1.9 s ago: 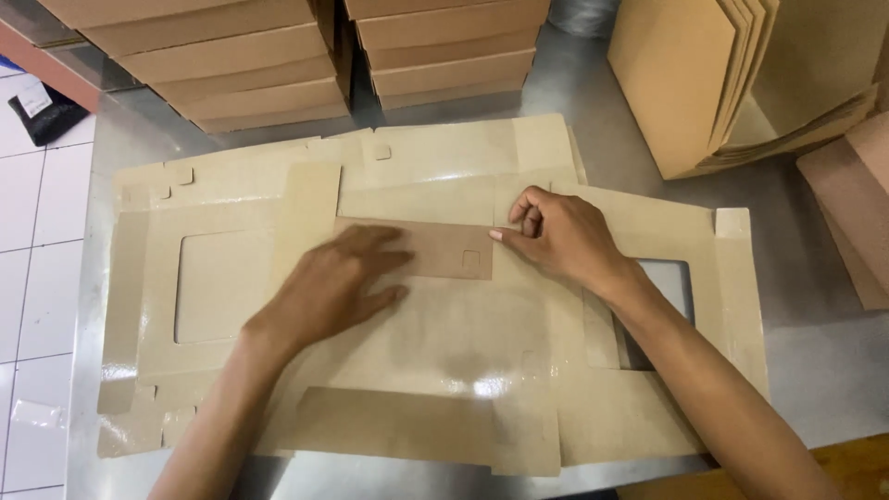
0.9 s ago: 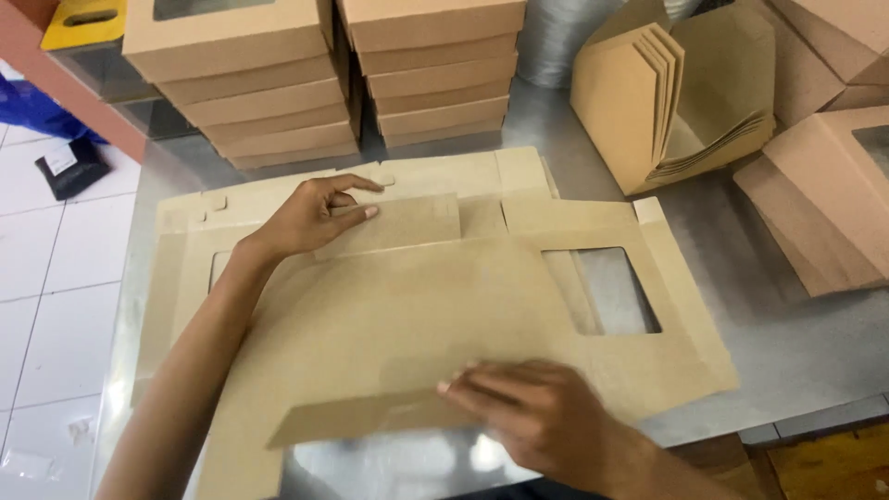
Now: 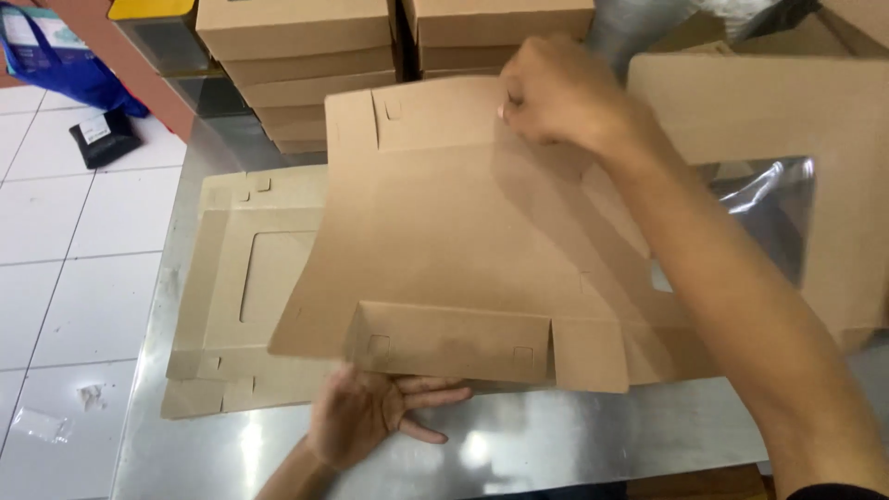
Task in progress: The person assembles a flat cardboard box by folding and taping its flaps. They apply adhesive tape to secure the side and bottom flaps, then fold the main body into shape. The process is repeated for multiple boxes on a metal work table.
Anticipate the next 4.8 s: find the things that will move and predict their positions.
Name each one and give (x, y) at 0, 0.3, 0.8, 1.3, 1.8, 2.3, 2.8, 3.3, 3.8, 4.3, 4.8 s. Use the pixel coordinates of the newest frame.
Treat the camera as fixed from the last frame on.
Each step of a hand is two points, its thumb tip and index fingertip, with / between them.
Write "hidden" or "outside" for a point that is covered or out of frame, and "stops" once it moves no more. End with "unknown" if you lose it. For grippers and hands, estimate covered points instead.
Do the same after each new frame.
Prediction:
flat cardboard box blank with window: (583, 229) (525, 251) (540, 242) (544, 232) (547, 218) (549, 222) (548, 219) (547, 223) stops
left hand: (352, 365)/(438, 351) (420, 358)/(430, 408) (456, 394)/(459, 384) (495, 352)/(486, 299) (501, 348)/(485, 284) (508, 355)/(484, 284) (536, 357)/(496, 288) (506, 346)/(473, 298) (468, 340)/(442, 288) (429, 355)/(413, 289) (424, 351)/(410, 296)
right hand: (512, 109)/(543, 115) (474, 180)/(466, 171) (496, 359)/(470, 315) (479, 290)/(495, 304) (517, 252)/(500, 247) (481, 318)/(482, 255) (482, 316)/(482, 255) (479, 316)/(481, 250) (480, 315)/(481, 252) (480, 318)/(481, 252) (417, 328)/(405, 294)

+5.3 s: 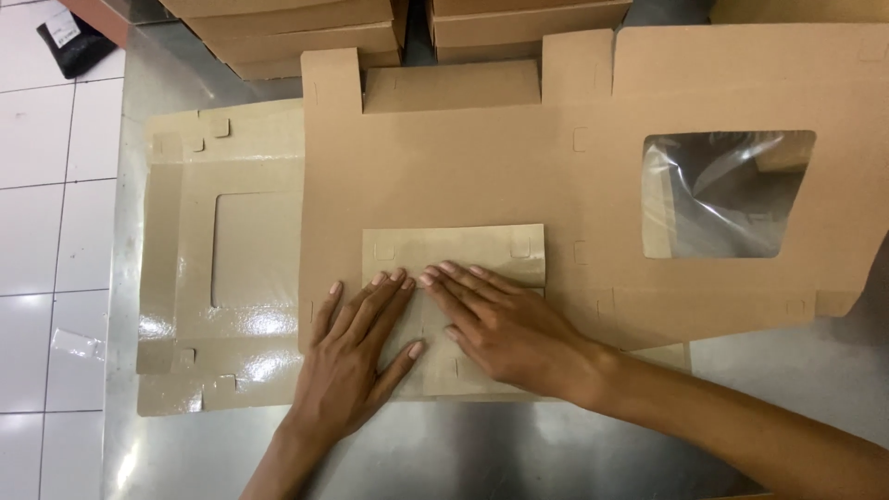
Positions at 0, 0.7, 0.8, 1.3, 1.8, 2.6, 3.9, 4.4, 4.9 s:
flat cardboard box blank with window: (590, 197) (595, 199) (594, 198) (600, 197) (599, 197) (588, 211) (571, 303) (558, 291) (557, 293)
left hand: (421, 343)/(411, 281) (421, 345)/(412, 288) (419, 338)/(413, 285) (495, 351)/(493, 290) (388, 329)/(398, 277) (398, 301)/(394, 289) (408, 230)/(421, 204) (417, 221)/(415, 138) (430, 225)/(410, 141)
right hand: (445, 332)/(423, 279) (538, 347)/(514, 284) (541, 336)/(517, 281) (536, 330)/(521, 280) (538, 330)/(523, 282) (525, 286)/(528, 217) (527, 381)/(483, 346) unknown

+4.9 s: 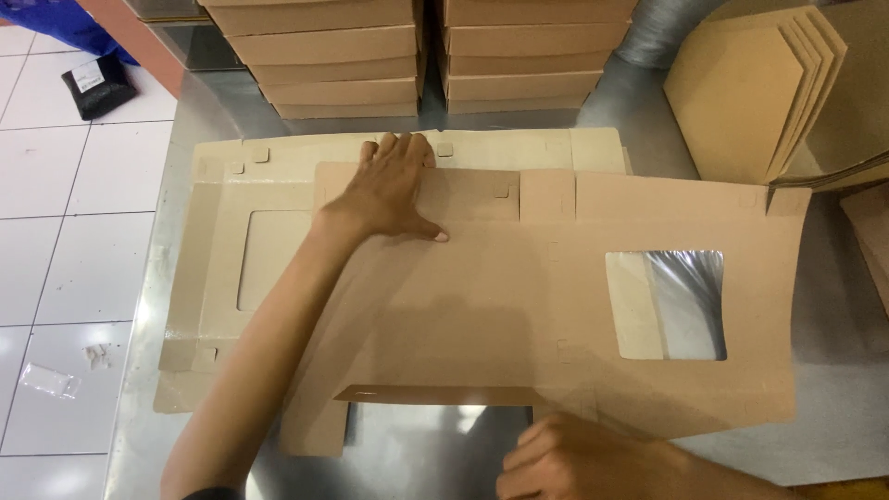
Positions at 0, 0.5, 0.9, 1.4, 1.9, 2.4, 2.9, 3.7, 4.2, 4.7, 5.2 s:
left hand: (440, 244)/(426, 172) (442, 241)/(447, 208) (454, 271)/(455, 218) (454, 300)/(449, 256) (458, 300)/(443, 265) (457, 291)/(443, 265) stops
right hand: outside/(555, 489) (523, 210)/(517, 165) (491, 239)/(517, 169) (537, 209)/(511, 194) (395, 227)/(408, 225) (394, 227)/(415, 223) (427, 232)/(447, 230) (477, 233)/(497, 235) (506, 235)/(532, 238) (527, 237)/(554, 242) (381, 246)/(382, 172)

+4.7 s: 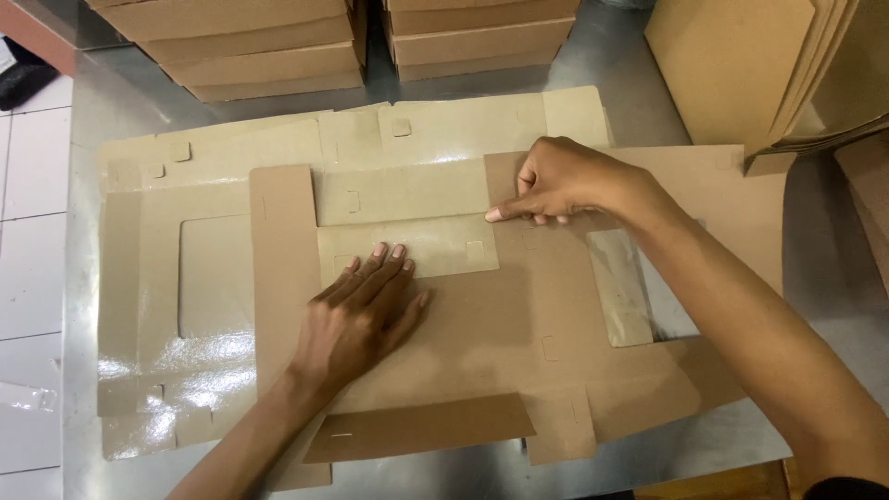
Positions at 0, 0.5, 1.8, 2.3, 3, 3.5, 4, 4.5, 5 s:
left hand: (425, 293)/(418, 266) (422, 290)/(415, 268) (423, 292)/(412, 266) (423, 290)/(413, 267) (460, 287)/(455, 223) (472, 293)/(457, 228) (422, 295)/(429, 228) (380, 285)/(377, 236) (374, 190)/(350, 160)
right hand: (503, 222)/(533, 226) (338, 248)/(330, 160) (456, 238)/(462, 100) (489, 228)/(499, 134) (494, 270)/(494, 180) (494, 264)/(473, 198) (492, 263)/(479, 207) (488, 269)/(475, 215) outside/(439, 406)

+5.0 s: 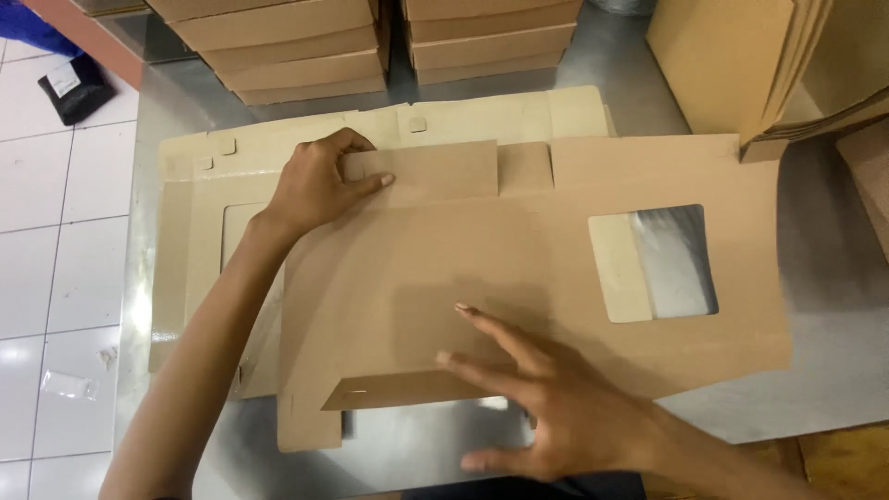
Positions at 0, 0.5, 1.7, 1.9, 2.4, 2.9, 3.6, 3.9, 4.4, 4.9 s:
flat cardboard box blank with window: (535, 275) (533, 278) (537, 256) (533, 274) (525, 272) (531, 268) (534, 265) (534, 266) (532, 262) (522, 277)
left hand: (389, 181)/(369, 155) (390, 180)/(394, 162) (318, 446)/(346, 372) (366, 418)/(349, 410) (342, 388)/(303, 378) (341, 395)/(369, 355) (405, 314)/(389, 268) (456, 362)/(456, 331) (457, 379)/(435, 307) (404, 389)/(391, 379)
right hand: (469, 459)/(440, 362) (485, 390)/(451, 377) (491, 140)/(488, 145) (498, 177)/(473, 151) (471, 181)/(450, 160) (445, 224)/(432, 187) (441, 245)/(428, 213) (446, 236)/(431, 206) (423, 332)/(427, 245) (413, 288)/(424, 196)

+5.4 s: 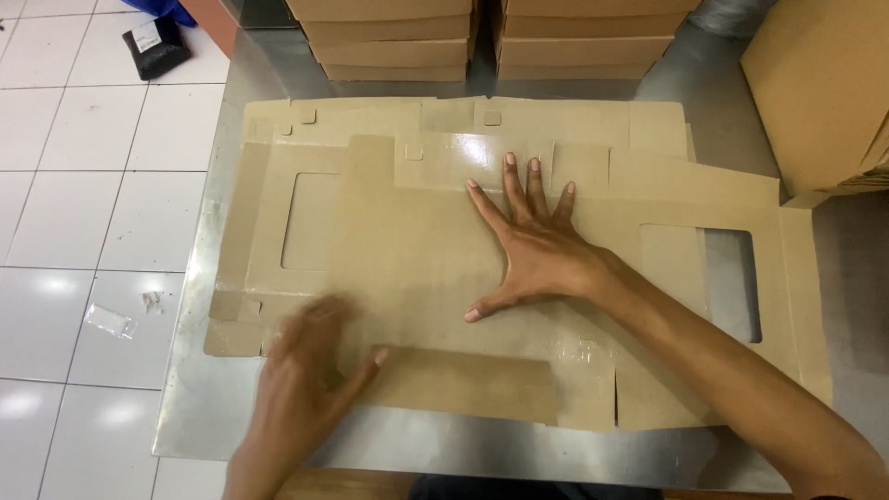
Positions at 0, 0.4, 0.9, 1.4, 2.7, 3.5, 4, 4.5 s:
left hand: (388, 369)/(349, 307) (386, 359)/(312, 289) (370, 342)/(325, 276) (330, 245)/(316, 247) (426, 252)/(416, 192) (460, 269)/(443, 216) (429, 262)/(430, 211) (425, 261)/(415, 196)
right hand: (469, 327)/(471, 180) (461, 367)/(415, 230) (456, 381)/(405, 246) (421, 366)/(390, 239) (429, 335)/(409, 250) (459, 328)/(448, 275) (638, 266)/(644, 224) (765, 296)/(833, 268)

